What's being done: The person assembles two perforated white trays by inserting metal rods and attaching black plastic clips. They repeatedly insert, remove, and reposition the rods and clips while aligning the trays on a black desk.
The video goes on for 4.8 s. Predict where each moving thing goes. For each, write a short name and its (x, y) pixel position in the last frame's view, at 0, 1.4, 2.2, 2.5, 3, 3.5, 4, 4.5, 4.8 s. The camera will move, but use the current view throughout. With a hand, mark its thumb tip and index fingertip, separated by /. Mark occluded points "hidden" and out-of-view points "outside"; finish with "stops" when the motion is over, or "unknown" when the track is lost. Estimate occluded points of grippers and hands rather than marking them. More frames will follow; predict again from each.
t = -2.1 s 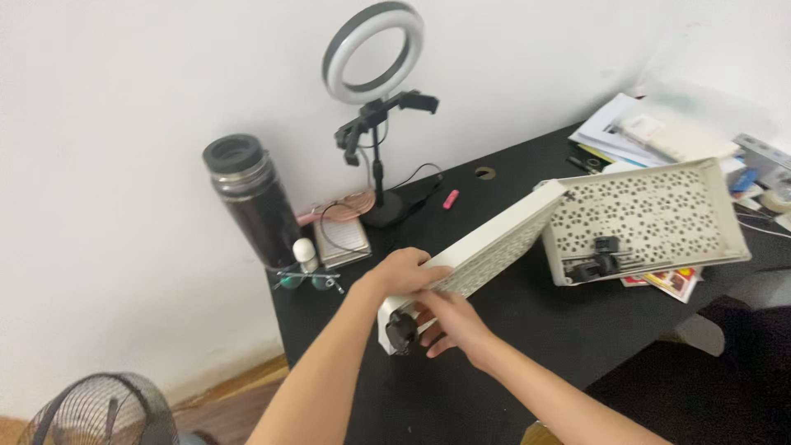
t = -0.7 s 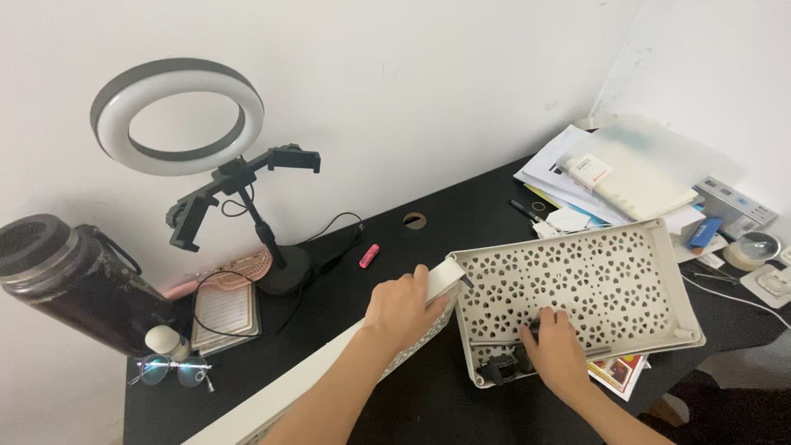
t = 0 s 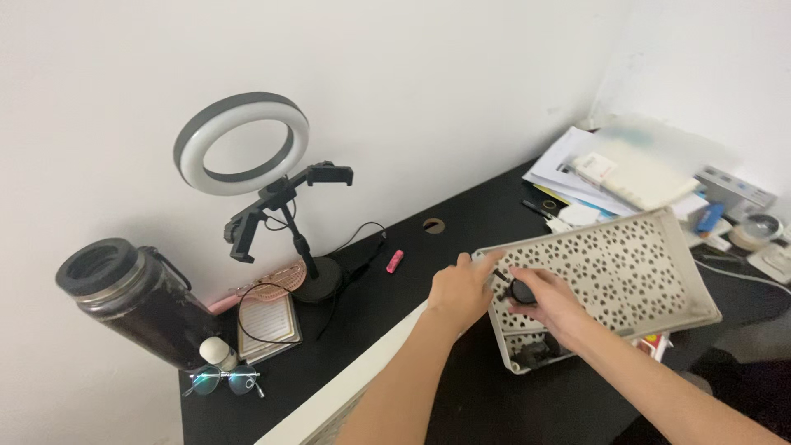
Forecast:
white perforated tray: (371, 377) (404, 356) (396, 351) (396, 350) (394, 347) (391, 349) (389, 348) (390, 348) (396, 346)
black caster wheel: (522, 290) (521, 292) (518, 293) (516, 288) (510, 289) (506, 288) (505, 290) (502, 296) (558, 289)
left hand: (488, 289)/(493, 256) (495, 278)/(496, 275) (494, 274)/(493, 272) (489, 272)/(490, 268) (489, 270)/(489, 269) (488, 269)/(489, 268) (493, 273)/(488, 270) (495, 281)/(490, 271) (498, 280)/(492, 273)
right hand: (516, 270)/(512, 279) (512, 281)/(512, 280) (514, 279)/(512, 277) (510, 276)/(507, 275) (503, 279)/(499, 279) (501, 279)/(497, 277) (511, 273)/(503, 273) (502, 273)/(494, 280) (536, 289)/(537, 288)

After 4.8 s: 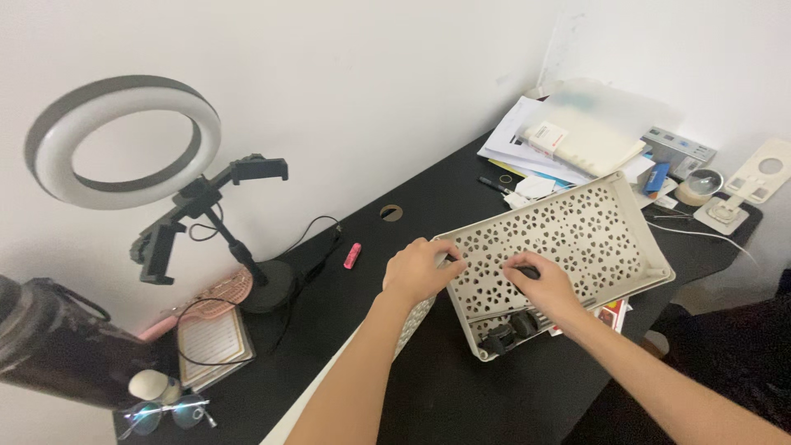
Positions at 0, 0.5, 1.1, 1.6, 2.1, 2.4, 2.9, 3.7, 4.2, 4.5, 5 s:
black caster wheel: (528, 272) (554, 274) (579, 277) (592, 287) stops
black caster wheel: (524, 325) (524, 325) (524, 325) (524, 325) (517, 321) (519, 322) (539, 278) (484, 274) (467, 263) stops
left hand: (463, 268)/(457, 261) (459, 265)/(451, 258) (455, 264)/(449, 256) (455, 264)/(447, 257) (454, 263)/(447, 257) stops
right hand: (506, 273)/(506, 271) (550, 294)/(548, 286) (571, 286)/(580, 271) (511, 297)/(510, 278) (509, 319)/(512, 305) (512, 326)/(511, 310) (524, 269)/(525, 266) (479, 259)/(478, 258) (460, 260)/(463, 254) (457, 269)/(459, 262) (462, 263)/(466, 256)

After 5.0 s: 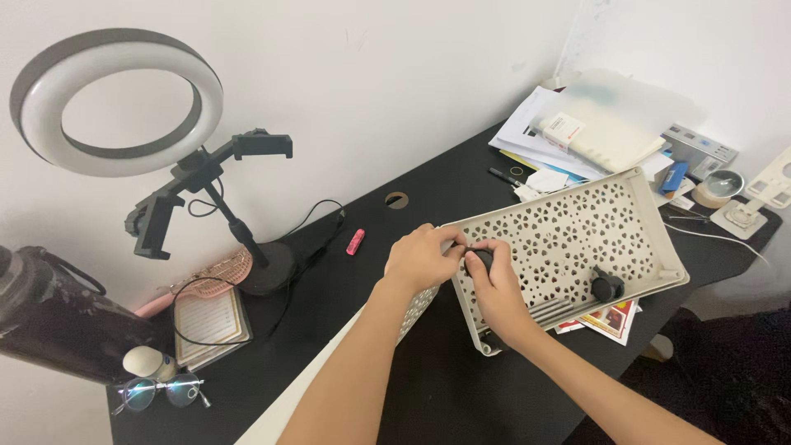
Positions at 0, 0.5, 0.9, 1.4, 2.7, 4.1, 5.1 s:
white perforated tray: (352, 340) (359, 340) hidden hidden (381, 339) (425, 334) (430, 324)
black caster wheel: (478, 261) (471, 258) (466, 267) (478, 264) (327, 161) outside (262, 417)
black caster wheel: hidden hidden hidden hidden hidden outside (556, 441)
left hand: (461, 251)/(461, 247) (453, 237)/(450, 236) (459, 235)/(449, 238) (459, 248)/(455, 244) (333, 196)/(323, 171) (300, 314)/(291, 288) (323, 280)/(322, 287)
right hand: (471, 257)/(475, 250) (462, 256)/(470, 248) (470, 238)/(454, 247) (468, 241)/(460, 254) (443, 277)/(435, 287) (377, 264)/(395, 261) (600, 273)/(612, 262)

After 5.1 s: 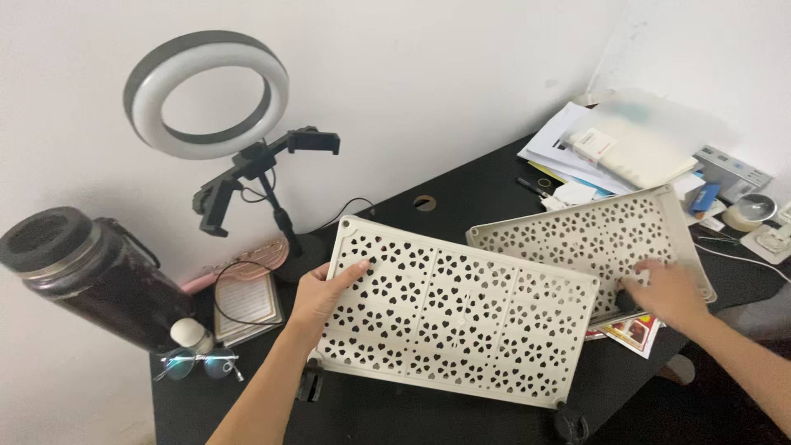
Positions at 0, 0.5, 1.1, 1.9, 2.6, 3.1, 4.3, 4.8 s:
white perforated tray: (457, 315) (463, 315) (467, 321) (469, 344) (480, 348) (476, 351) (477, 356) (478, 360)
black caster wheel: (628, 298) (618, 300) (545, 240) (415, 288) (409, 267) (395, 264) hidden (354, 283)
black caster wheel: (309, 383) (312, 382) (321, 385) (337, 428) (367, 433) (363, 436) outside outside
black caster wheel: (571, 426) (578, 429) (586, 443) outside hidden hidden hidden hidden
left hand: (364, 268)/(359, 275) (373, 266)/(367, 274) (364, 238)/(366, 260) (381, 235)/(371, 240) (403, 244)/(401, 233) (389, 242)/(396, 242) (368, 258)/(383, 252) (371, 258)/(381, 271)
right hand: (619, 282)/(632, 272) (611, 310)/(616, 290) (524, 224)/(529, 220) (407, 278)/(419, 271) (410, 257)/(421, 249) (397, 254)/(411, 248) (367, 278)/(369, 260) (366, 274)/(385, 265)

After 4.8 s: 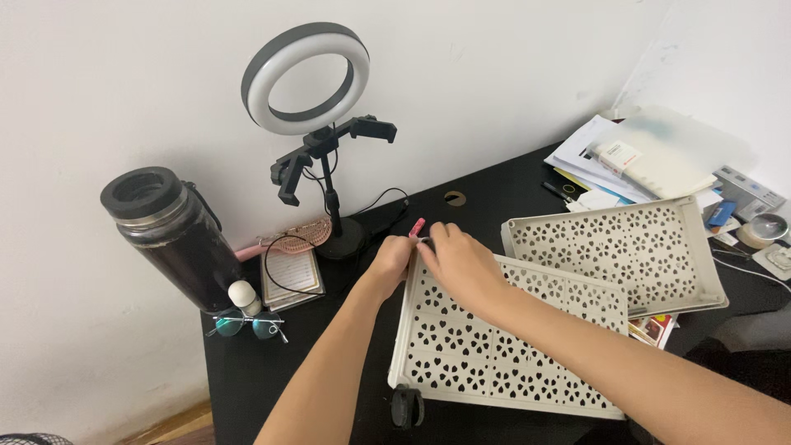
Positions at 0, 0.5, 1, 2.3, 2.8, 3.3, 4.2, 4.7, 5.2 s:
white perforated tray: (509, 336) (504, 349) (517, 319) (507, 321) (501, 321) (504, 326) (504, 326) (503, 330) (505, 337)
black caster wheel: (428, 245) hidden hidden hidden (387, 277) (389, 283) (377, 294) (374, 303) (372, 301)
black caster wheel: (407, 407) (385, 399) (417, 403) (400, 409) (388, 406) (397, 416) (392, 415) (391, 419) (395, 432)
left hand: (416, 239)/(424, 251) (418, 246)/(430, 251) (414, 236)/(431, 243) (403, 245)/(412, 255) (393, 251)/(400, 264) (395, 260)/(405, 273) (384, 263)/(390, 274) (385, 265)/(397, 280) (389, 272)/(399, 280)
right hand: (422, 247)/(438, 241) (434, 257)/(436, 245) (415, 235)/(430, 248) (399, 280)/(413, 261) (377, 285)/(400, 276) (378, 278)/(391, 300) (390, 275)/(389, 301) (399, 319)/(373, 282) (373, 311)/(385, 290)

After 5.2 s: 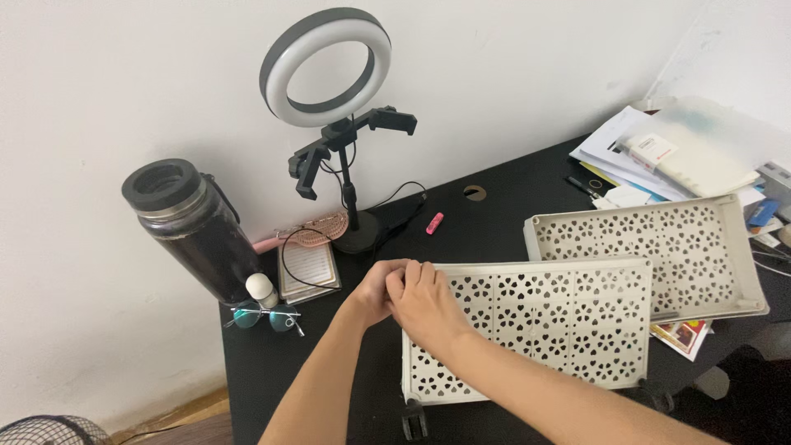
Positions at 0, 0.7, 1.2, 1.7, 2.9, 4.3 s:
white perforated tray: (529, 330) (532, 322) (509, 330) (504, 326) stops
black caster wheel: (392, 290) (390, 286) (398, 294) (381, 297) (383, 301) (366, 295)
black caster wheel: (659, 398) (651, 389) (650, 389) (638, 386) (647, 394) hidden
left hand: (408, 261)/(419, 269) (406, 260)/(420, 274) (400, 262)/(412, 279) (394, 261)/(399, 280) (463, 291)/(429, 278) (505, 296)/(478, 288)
right hand: (393, 300)/(405, 279) (391, 309)/(404, 274) (539, 217)/(544, 206) (627, 283)/(632, 275) (608, 302)/(609, 289) (563, 266)/(549, 280)

